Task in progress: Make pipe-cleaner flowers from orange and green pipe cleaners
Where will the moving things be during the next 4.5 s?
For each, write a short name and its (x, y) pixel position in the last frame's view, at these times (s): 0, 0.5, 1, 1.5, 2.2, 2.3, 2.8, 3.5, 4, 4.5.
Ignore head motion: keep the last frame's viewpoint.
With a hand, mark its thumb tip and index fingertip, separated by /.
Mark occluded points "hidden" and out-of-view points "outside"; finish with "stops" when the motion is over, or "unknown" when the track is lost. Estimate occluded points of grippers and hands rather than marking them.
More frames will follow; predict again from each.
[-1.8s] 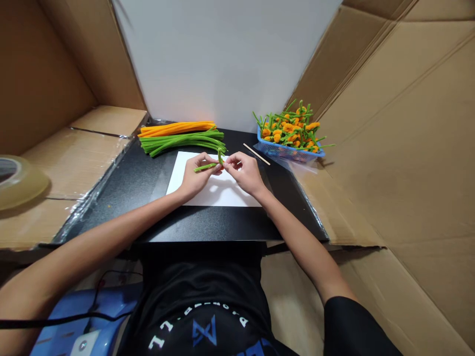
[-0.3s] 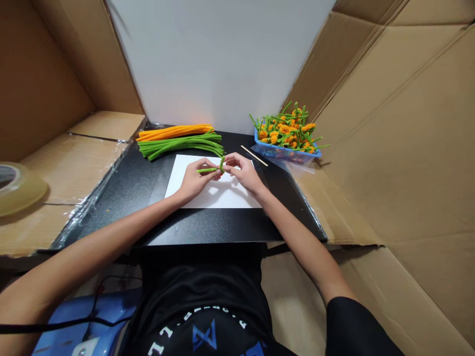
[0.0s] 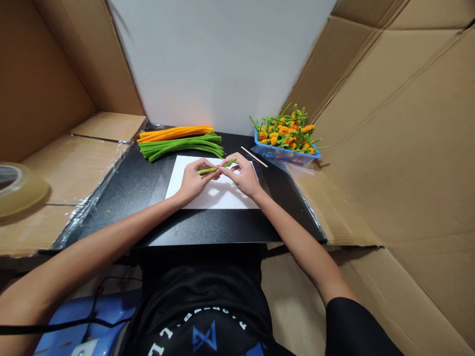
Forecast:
left hand: (226, 172)/(215, 171) (223, 170)/(215, 170) (225, 172)/(222, 168) (223, 183)/(226, 183) (222, 174)/(217, 176) (223, 175)/(218, 175) (223, 171)/(219, 172) (224, 169)/(219, 171) (221, 166)/(217, 169) (218, 170)/(219, 172)

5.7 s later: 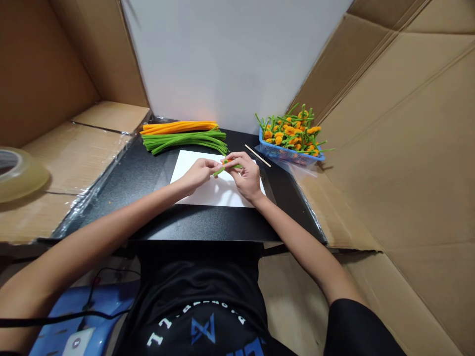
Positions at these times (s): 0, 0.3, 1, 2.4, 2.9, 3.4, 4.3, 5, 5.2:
left hand: (225, 168)/(218, 177) (227, 165)/(218, 173) (225, 165)/(223, 164) (226, 164)/(223, 163) (225, 166)/(224, 163) (225, 168)/(225, 163) (225, 169)/(221, 163) stops
right hand: (224, 168)/(223, 170) (223, 167)/(223, 168) (224, 164)/(227, 162) (223, 166)/(226, 166) (222, 165)/(224, 165) (223, 166)/(225, 166) (224, 165)/(231, 162) (224, 167)/(225, 168) (223, 165)/(225, 166)

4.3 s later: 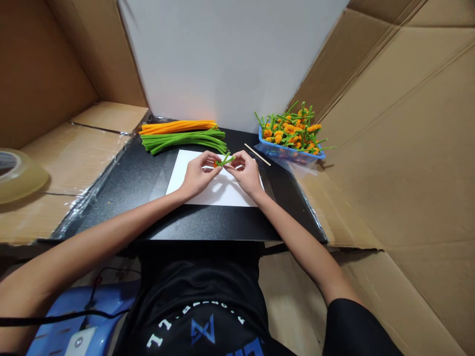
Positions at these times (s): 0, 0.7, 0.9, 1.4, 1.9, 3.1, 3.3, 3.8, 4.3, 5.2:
right hand: (223, 165)/(231, 161) (223, 166)/(224, 167) (222, 165)/(224, 165) (223, 164)/(223, 165) (221, 165)/(222, 168) (220, 166)/(222, 165) (221, 165)/(223, 166) (222, 163)/(226, 166) (225, 158)/(227, 163) (221, 167)/(224, 167)

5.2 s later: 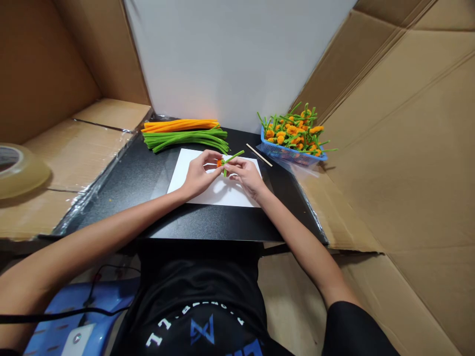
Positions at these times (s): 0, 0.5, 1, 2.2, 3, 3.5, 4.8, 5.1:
orange and green pipe-cleaner flower: (225, 162) (226, 164) (228, 166) (226, 173) (222, 168) (225, 169) (213, 174) (212, 174)
left hand: (227, 167)/(222, 159) (227, 167)/(223, 162) (227, 164)/(224, 162) (220, 174)/(228, 167) (224, 172)/(227, 172) (225, 167)/(223, 170) (224, 156)/(212, 171) (224, 157)/(211, 169)
right hand: (223, 166)/(226, 167) (221, 168)/(227, 168) (224, 169)/(225, 168) (224, 172)/(226, 173) (222, 173)/(226, 179) (224, 172)/(223, 170) (216, 177)/(214, 178) (216, 177)/(216, 179)

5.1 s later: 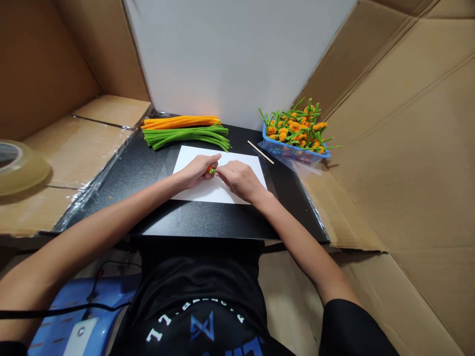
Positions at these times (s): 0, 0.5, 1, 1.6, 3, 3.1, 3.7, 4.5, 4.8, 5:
orange and green pipe-cleaner flower: (212, 171) (211, 173) (211, 172) (210, 171) (222, 163) (223, 163) (226, 164) (224, 169) stops
left hand: (225, 154)/(211, 167) (222, 150)/(211, 173) (218, 145)/(205, 169) (211, 141)/(202, 166) (223, 163)/(220, 166) (224, 164)/(221, 167) (225, 163)/(225, 162) (223, 163)/(222, 165) stops
right hand: (217, 174)/(217, 177) (216, 173)/(217, 177) (214, 174)/(216, 177) (213, 174)/(214, 177) (224, 165)/(224, 163) (225, 165)/(223, 159) (221, 167)/(224, 164) (224, 167)/(226, 166) (222, 169)/(226, 169) (221, 168)/(226, 170)

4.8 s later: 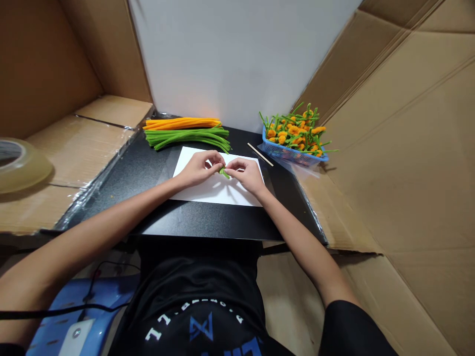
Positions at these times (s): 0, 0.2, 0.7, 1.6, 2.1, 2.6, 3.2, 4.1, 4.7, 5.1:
orange and green pipe-cleaner flower: (223, 171) (223, 170) (226, 165) (229, 164) (227, 166) (225, 170) (226, 169) (221, 167) (223, 153) (283, 129)
left hand: (225, 166)/(223, 167) (226, 165)/(224, 166) (226, 165)/(222, 162) (227, 168)/(225, 161) (227, 172)/(221, 164) (224, 167)/(222, 166) (225, 168)/(223, 164) (223, 162)/(218, 160) (215, 151)/(211, 147) (201, 150)/(201, 144)
right hand: (223, 170)/(226, 170) (222, 169)/(227, 171) (226, 166)/(228, 166) (225, 164)/(226, 169) (221, 167)/(226, 171) (225, 171)/(225, 171) (223, 174)/(226, 173) (220, 173)/(218, 174) (234, 161)/(231, 166) (283, 132)/(283, 131)

